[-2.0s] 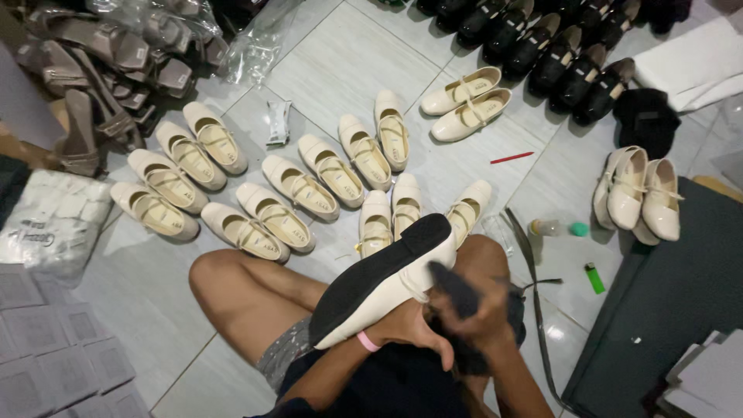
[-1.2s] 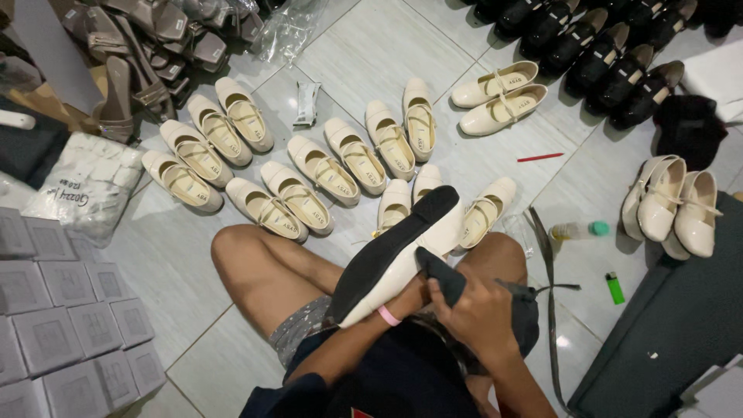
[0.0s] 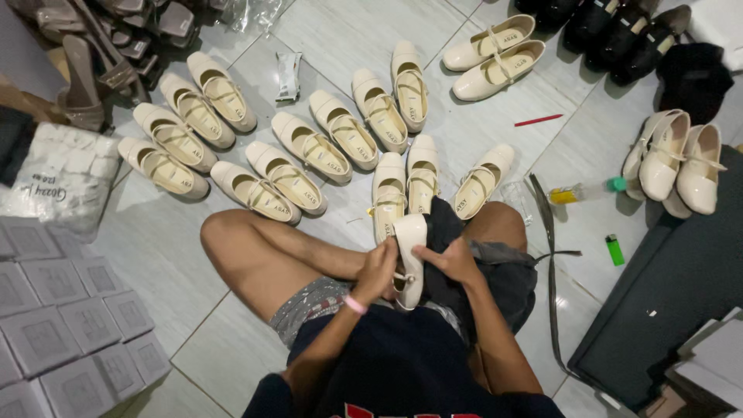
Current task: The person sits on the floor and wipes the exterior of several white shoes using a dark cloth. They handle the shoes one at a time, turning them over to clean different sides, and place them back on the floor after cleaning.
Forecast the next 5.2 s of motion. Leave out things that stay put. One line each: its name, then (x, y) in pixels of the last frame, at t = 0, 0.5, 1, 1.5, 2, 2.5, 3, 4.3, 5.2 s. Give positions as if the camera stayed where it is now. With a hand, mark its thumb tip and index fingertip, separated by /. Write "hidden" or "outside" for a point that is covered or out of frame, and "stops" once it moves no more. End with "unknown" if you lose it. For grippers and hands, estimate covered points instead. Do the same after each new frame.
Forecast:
cream Mary Jane shoe: (409, 260) (416, 253) (414, 256) (434, 242) (411, 269) (370, 314) (354, 318) (410, 224) (471, 161)
cream Mary Jane shoe: (483, 181) (483, 181) (483, 181) (483, 181) (483, 181) (483, 181) (483, 181) (483, 181) (521, 161)
dark cloth: (464, 261) (462, 267) (462, 271) (479, 279) (483, 295) (455, 315) (458, 299) (482, 270) (517, 239)
left hand: (395, 238)/(405, 247) (375, 211)/(408, 210) (380, 215)/(414, 207) (383, 230)/(442, 236) (419, 320)/(445, 294) (312, 321)/(357, 343) (287, 321)/(344, 335) (395, 246)/(400, 231) (506, 214)/(508, 199)
right hand: (416, 248)/(430, 209) (442, 239)/(441, 218) (438, 244)/(446, 231) (447, 289)/(462, 264) (435, 315)/(454, 288) (388, 361)/(399, 334) (384, 293)/(393, 290) (468, 213)/(477, 209) (525, 180)/(532, 194)

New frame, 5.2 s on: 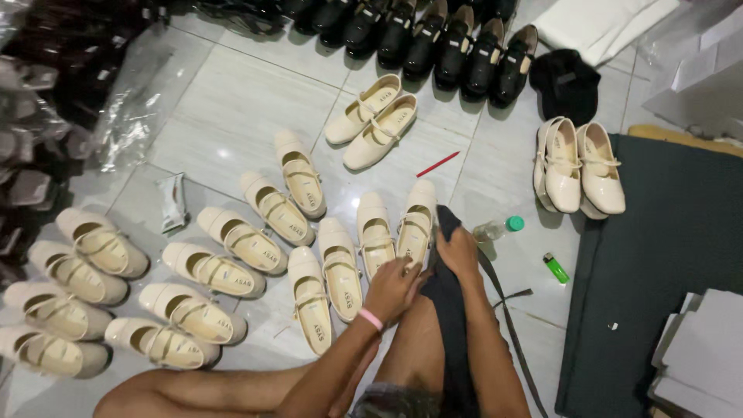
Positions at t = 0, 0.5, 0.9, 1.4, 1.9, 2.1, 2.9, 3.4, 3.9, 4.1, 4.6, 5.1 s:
cream Mary Jane shoe: (417, 223) (416, 228) (415, 225) (414, 226) (414, 225) (416, 231) (376, 290) (365, 322) (356, 347) (363, 352) (360, 345) (340, 336)
dark cloth: (450, 290) (459, 293) (456, 291) (462, 301) (451, 283) (474, 287) (474, 298) (468, 298) (479, 293) (481, 294) (474, 299) (469, 306)
small clear bottle with green cap: (497, 229) (497, 229) (497, 229) (497, 229) (497, 229) (497, 229) (478, 225) (479, 228) (538, 241) (537, 243) (478, 231) (489, 231)
left hand: (419, 282)/(416, 266) (408, 294)/(413, 272) (407, 292)/(413, 271) (407, 291)/(414, 269) (422, 276)/(423, 271) (385, 247)/(413, 240) (287, 346)/(372, 282) unknown
right hand: (437, 230)/(451, 238) (433, 221)/(441, 218) (426, 220)/(436, 215) (427, 224)/(436, 219) (423, 219)/(442, 216) (428, 225)/(443, 219) (486, 225)/(517, 222) (487, 221)/(500, 223) (539, 251)/(516, 240) (549, 257)/(529, 248) (485, 222)/(497, 232) (492, 255)/(499, 265)

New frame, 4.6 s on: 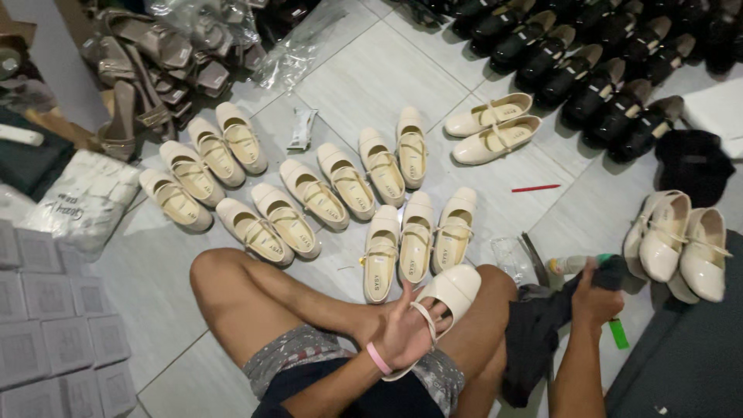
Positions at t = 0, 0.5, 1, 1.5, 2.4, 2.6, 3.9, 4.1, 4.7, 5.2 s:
cream Mary Jane shoe: (434, 311) (426, 293) (426, 293) (427, 299) (420, 334) (428, 329) (432, 330) stops
dark cloth: (546, 325) (542, 327) (502, 342) (505, 345) (503, 370) (505, 368) (511, 355) (511, 368) (509, 365) (510, 360)
small clear bottle with green cap: (578, 264) (597, 265) stops
left hand: (402, 283)/(453, 287) (377, 265)/(438, 264) (383, 278)/(441, 275) (384, 280)/(446, 292) (433, 300)/(445, 296) (439, 298)/(450, 301) (428, 289)/(457, 332) (424, 287)/(461, 332) (425, 292)/(460, 330) (424, 297)/(460, 330)
right hand: (589, 257)/(596, 272) (589, 288)/(589, 302) (450, 328)/(461, 323) (455, 341)/(467, 337) (469, 394)/(477, 387) (461, 391)/(475, 390) (457, 349)/(473, 365) (458, 374)/(478, 394) (454, 362)/(472, 382) (453, 355)/(471, 375)

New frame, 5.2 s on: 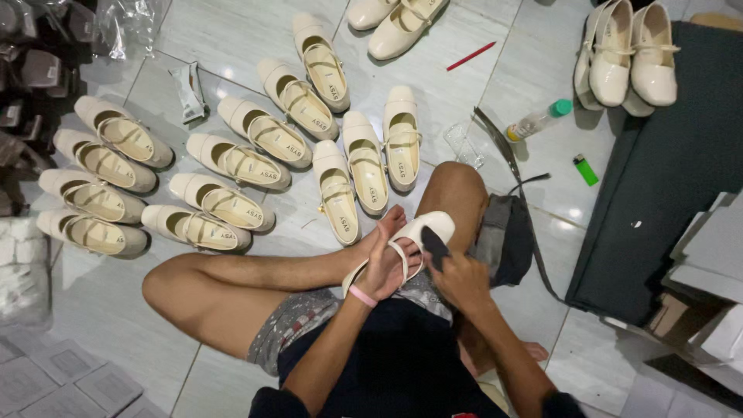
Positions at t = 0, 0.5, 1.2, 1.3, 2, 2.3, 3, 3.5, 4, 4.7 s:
cream Mary Jane shoe: (402, 252) (398, 255) (405, 248) (401, 260) (400, 254) (403, 256) (404, 251) (405, 253) (448, 99) (435, 114)
dark cloth: (478, 246) (479, 251) (478, 242) (478, 248) (479, 245) (482, 258) (486, 254) (499, 236) (510, 230) (521, 205)
left hand: (375, 224)/(424, 238) (370, 219)/(426, 233) (374, 232)/(424, 239) (379, 225)/(426, 243) (384, 223)/(421, 253) (378, 229)/(425, 244) (374, 226)/(420, 235) (376, 229)/(419, 233) (406, 89)/(439, 79) (443, 124)/(436, 118)
right hand: (425, 264)/(448, 274) (429, 269)/(440, 267) (443, 263)/(452, 260) (447, 280)/(455, 273) (432, 264)/(451, 270) (450, 298)/(464, 293) (451, 295)/(463, 275) (468, 242)/(483, 249) (520, 218)/(516, 232) (536, 154)/(550, 153)

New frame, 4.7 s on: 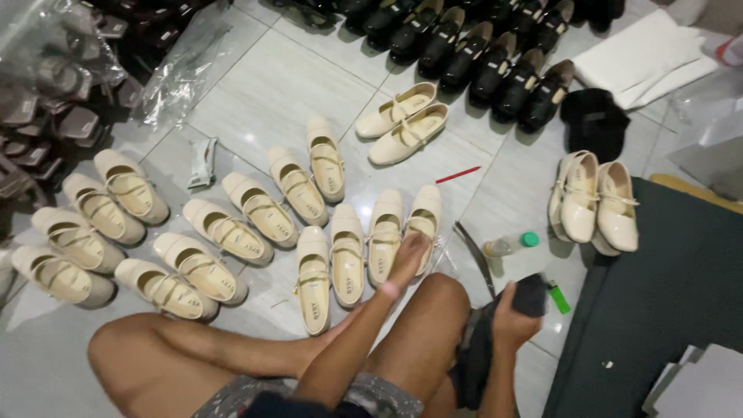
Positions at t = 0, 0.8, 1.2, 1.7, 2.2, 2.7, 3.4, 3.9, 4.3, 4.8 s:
cream Mary Jane shoe: (420, 229) (404, 227) stops
cream Mary Jane shoe: (347, 253) (342, 247) (330, 228) (330, 308) (332, 351) (334, 354) (346, 345) stops
dark cloth: (493, 327) (488, 299) (493, 307) (498, 326) (504, 333) (494, 341) (423, 386) stops
small clear bottle with green cap: (510, 245) (491, 247) (497, 256) (572, 298) (518, 284) (499, 292) (486, 271) stops
left hand: (428, 236)/(424, 228) (360, 241)/(354, 234) (354, 266)/(342, 235) (385, 350)/(348, 291) outside/(335, 391) outside/(328, 396) outside/(344, 398) outside/(340, 396) outside/(340, 386) outside/(338, 386)
right hand: (510, 280)/(523, 282) (512, 238)/(529, 243) (549, 254)/(557, 265) (577, 304)/(547, 302) (593, 296)/(593, 307) (518, 306)/(531, 305) (346, 392)/(354, 381) (347, 389)/(358, 373) (349, 371)/(360, 363) (361, 391)/(359, 379)

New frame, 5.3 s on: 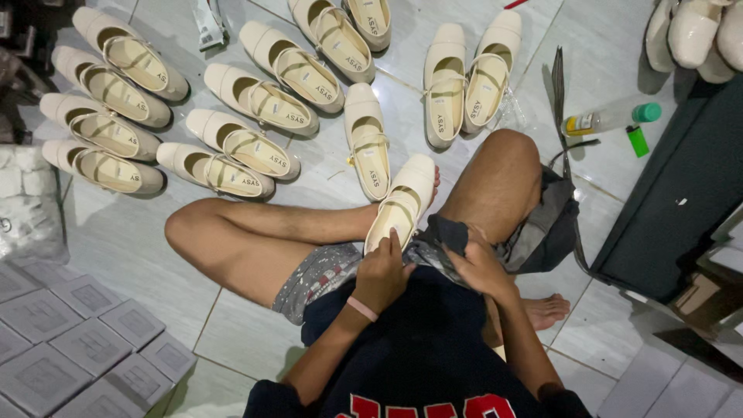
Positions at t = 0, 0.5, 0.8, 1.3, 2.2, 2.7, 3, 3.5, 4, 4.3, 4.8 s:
cream Mary Jane shoe: (401, 207) (402, 208) (401, 206) (401, 211) (387, 214) (405, 209) (404, 217) (394, 206) (393, 204) (405, 212) (440, 212)
dark cloth: (493, 242) (496, 239) (496, 237) (497, 234) (562, 213) (554, 199) (553, 196) (566, 190) (563, 203) (553, 203) (509, 238)
small clear bottle with green cap: (611, 118) (611, 118) (611, 118) (611, 118) (611, 118) (607, 122) (610, 122) (678, 139) (654, 138) (610, 133) (620, 127)
left hand: (415, 266)/(395, 228) (416, 267)/(400, 236) (414, 261)/(397, 230) (415, 268)/(391, 236) (427, 233)/(411, 196) (382, 209)/(402, 175) (343, 198)/(419, 163) (329, 190)/(399, 147) (339, 212)/(383, 151) (348, 176)/(418, 149) (417, 172)/(454, 195)
right hand: (446, 249)/(443, 237) (422, 245)/(426, 231) (414, 240)/(424, 229) (429, 243)/(428, 233) (609, 153)/(655, 154) (601, 112)/(622, 115) (632, 96)/(633, 130) (682, 124)/(659, 121) (717, 129)/(685, 136) (623, 124)/(621, 140) (448, 272)/(458, 249)

